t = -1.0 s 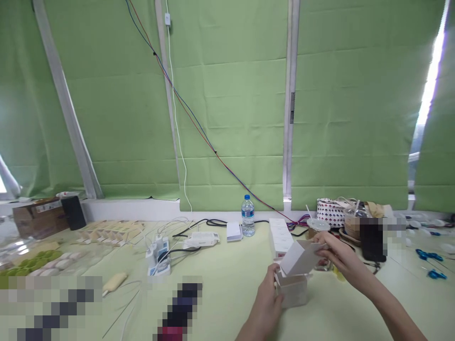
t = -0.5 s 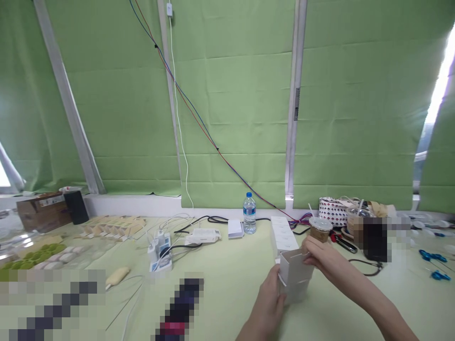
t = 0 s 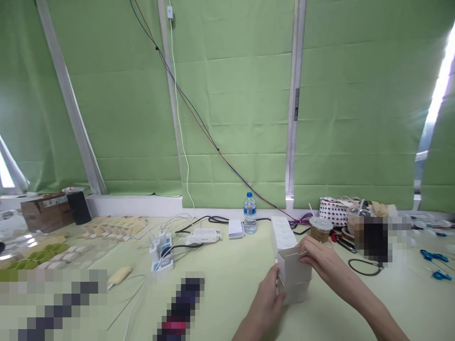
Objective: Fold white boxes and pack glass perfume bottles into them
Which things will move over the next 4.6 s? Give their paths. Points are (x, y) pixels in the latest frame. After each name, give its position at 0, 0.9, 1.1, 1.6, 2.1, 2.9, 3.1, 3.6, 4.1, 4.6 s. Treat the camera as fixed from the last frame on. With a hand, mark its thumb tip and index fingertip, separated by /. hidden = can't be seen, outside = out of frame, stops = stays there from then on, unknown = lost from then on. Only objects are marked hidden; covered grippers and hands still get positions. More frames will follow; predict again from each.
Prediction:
folded white cardboard insert: (294, 266) (295, 266) (294, 265) (294, 265) (293, 264) (295, 266) (294, 269) (288, 278) hidden hidden
left hand: (283, 297)/(285, 267) (285, 295)/(285, 266) (284, 296)/(285, 266) (283, 297)/(286, 265) (285, 299)/(286, 266) (283, 297)/(284, 265) (284, 296)/(283, 269) (280, 294)/(283, 270) (276, 291)/(277, 278) (278, 286)/(275, 276)
right hand: (305, 254)/(308, 262) (306, 252)/(309, 259) (305, 252)/(307, 258) (305, 250)/(306, 255) (301, 248)/(301, 249) (307, 252)/(308, 259) (303, 259)/(303, 265) (297, 280)/(295, 284) (305, 279)/(293, 278) (299, 295)/(289, 276)

